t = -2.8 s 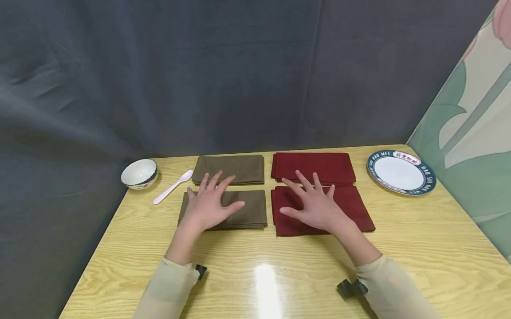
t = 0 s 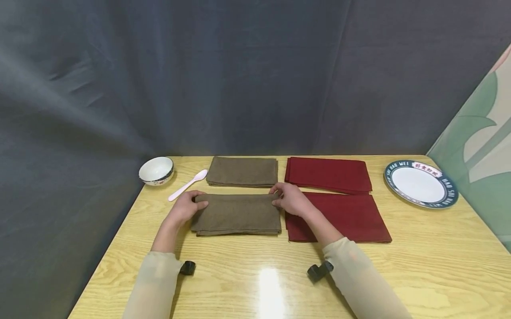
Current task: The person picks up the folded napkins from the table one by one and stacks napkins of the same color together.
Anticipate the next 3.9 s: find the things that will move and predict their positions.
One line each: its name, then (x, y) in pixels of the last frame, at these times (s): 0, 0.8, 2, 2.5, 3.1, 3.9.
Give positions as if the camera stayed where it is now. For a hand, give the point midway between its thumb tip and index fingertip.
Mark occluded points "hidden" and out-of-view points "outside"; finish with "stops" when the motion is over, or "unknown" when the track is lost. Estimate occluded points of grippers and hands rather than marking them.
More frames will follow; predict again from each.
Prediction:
olive-brown folded napkin: (237, 214) (237, 214) (240, 203) (241, 191) (241, 179) (243, 170)
left hand: (213, 199) (211, 195) (214, 183) (216, 171) (217, 162) (219, 154)
right hand: (277, 199) (278, 199) (282, 186) (282, 176) (281, 164) (283, 158)

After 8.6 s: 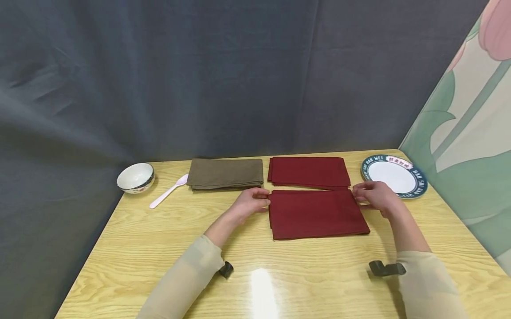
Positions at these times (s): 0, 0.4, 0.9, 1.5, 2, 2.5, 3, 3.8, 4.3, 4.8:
dark red folded napkin: (316, 214) (316, 214) (311, 217) (310, 219) (310, 217) (310, 215) (309, 211) (307, 204) (308, 193) (309, 184)
left hand: (276, 197) (276, 198) (274, 197) (280, 198) (280, 194) (280, 192) (277, 187) (274, 179) (275, 170) (275, 162)
right hand: (359, 190) (355, 195) (349, 198) (347, 198) (347, 197) (348, 196) (349, 190) (347, 183) (348, 173) (349, 166)

